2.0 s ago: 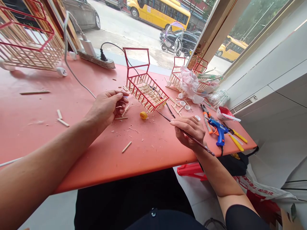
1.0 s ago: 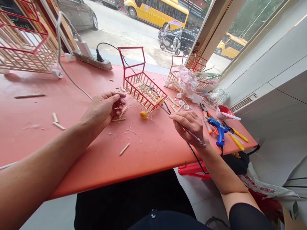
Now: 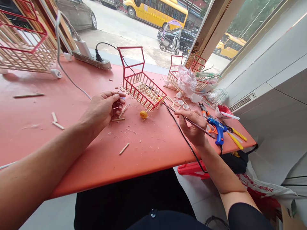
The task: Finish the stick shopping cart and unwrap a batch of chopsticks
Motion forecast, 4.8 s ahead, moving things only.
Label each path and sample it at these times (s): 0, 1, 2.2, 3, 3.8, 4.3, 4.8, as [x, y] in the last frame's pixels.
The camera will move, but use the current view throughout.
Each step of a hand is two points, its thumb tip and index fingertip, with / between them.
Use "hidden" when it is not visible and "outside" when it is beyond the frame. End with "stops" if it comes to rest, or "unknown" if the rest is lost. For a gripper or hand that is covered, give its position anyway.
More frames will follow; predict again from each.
long thin paintbrush: [189, 120] [191, 112] [190, 113] [191, 116] [181, 116] stops
right hand: [179, 115]/[174, 114] [182, 108]/[175, 108] [180, 109]/[174, 108] [182, 111]/[176, 109] [174, 114]/[168, 111] stops

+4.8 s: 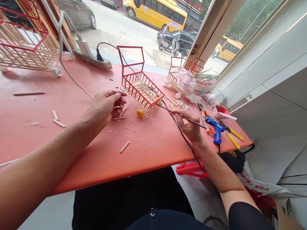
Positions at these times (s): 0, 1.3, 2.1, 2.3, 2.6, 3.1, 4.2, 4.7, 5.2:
long thin paintbrush: [182, 116] [178, 118] [177, 118] [177, 119] [177, 118] [186, 116] [190, 111] [187, 113] [187, 112]
right hand: [175, 114]/[170, 112] [172, 117]/[167, 115] [172, 116]/[166, 114] [171, 118]/[165, 116] [171, 118]/[165, 115] [179, 112]/[173, 112] [181, 106]/[175, 105] [177, 109]/[173, 106] [177, 108]/[173, 106]

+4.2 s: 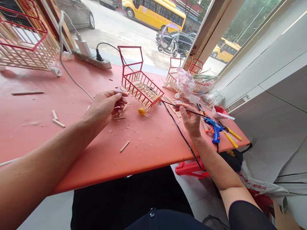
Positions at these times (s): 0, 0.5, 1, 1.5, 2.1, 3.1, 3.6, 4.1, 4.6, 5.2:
long thin paintbrush: [189, 111] [186, 113] [186, 112] [182, 111] [182, 111] [183, 110] [181, 109] [182, 110] [181, 111] [179, 112]
left hand: [123, 96]/[126, 96] [123, 96]/[126, 96] [121, 96]/[126, 96] [121, 96]/[127, 96] [124, 97]/[127, 96] [122, 96]/[127, 96] [123, 97]/[128, 96] [125, 97]/[127, 97] [119, 93]/[124, 93] [124, 104]/[123, 106]
right hand: [180, 106]/[175, 105] [177, 109]/[172, 106] [176, 108]/[172, 106] [174, 109]/[170, 107] [175, 108]/[170, 106] [177, 108]/[172, 105] [176, 108]/[171, 104] [176, 108]/[170, 105] [175, 109]/[170, 106] [174, 110]/[168, 107]

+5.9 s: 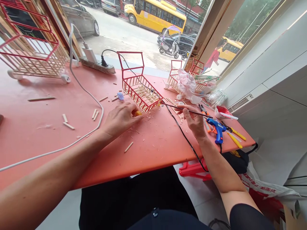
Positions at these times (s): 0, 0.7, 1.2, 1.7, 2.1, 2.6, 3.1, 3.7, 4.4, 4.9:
stick shopping cart with red trim and yellow wheels: [141, 90] [138, 87] [137, 87] [146, 99] [148, 98] [148, 99] [145, 100] [148, 99] [148, 98] [149, 96]
long thin paintbrush: [187, 111] [196, 107] [202, 107] [203, 110] [207, 108] [250, 115] [246, 112] [252, 113] [261, 116] [198, 132]
left hand: [142, 116]/[138, 116] [131, 109]/[130, 109] [122, 107]/[123, 105] [125, 112]/[125, 112] [126, 112]/[126, 111] [127, 113]/[127, 112] [125, 113]/[123, 113] [127, 114]/[126, 113] [127, 113]/[129, 113] [129, 113]/[130, 112]
right hand: [183, 108]/[176, 108] [197, 103]/[188, 105] [201, 103]/[190, 105] [201, 105]/[191, 106] [205, 102]/[197, 105] [250, 108]/[234, 108] [243, 109]/[233, 112] [246, 112]/[237, 113] [259, 112]/[248, 111] [193, 129]/[185, 128]

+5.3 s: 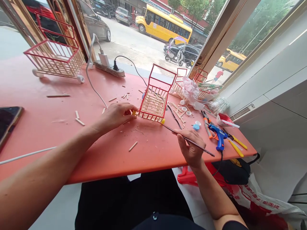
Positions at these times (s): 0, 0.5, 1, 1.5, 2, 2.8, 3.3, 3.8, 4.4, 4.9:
long thin paintbrush: [186, 139] [188, 141] [184, 140] [188, 143] [185, 143] [181, 142] [182, 142] [185, 143] stops

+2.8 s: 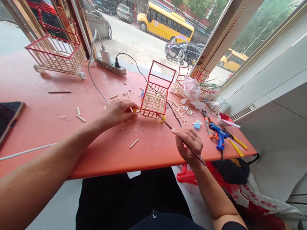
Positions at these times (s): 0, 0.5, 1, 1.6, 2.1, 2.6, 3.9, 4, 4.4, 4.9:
long thin paintbrush: [182, 140] [183, 140] [186, 141] [187, 142] [186, 142] [176, 137] [183, 138] [186, 137] [189, 136] [188, 137]
right hand: [177, 135]/[170, 132] [179, 135]/[172, 132] [182, 136]/[175, 133] [183, 136]/[175, 134] [182, 136]/[174, 133] [172, 135]/[166, 129] [178, 133]/[172, 129] [179, 132]/[173, 128] [185, 132]/[178, 129] [184, 132]/[177, 129]

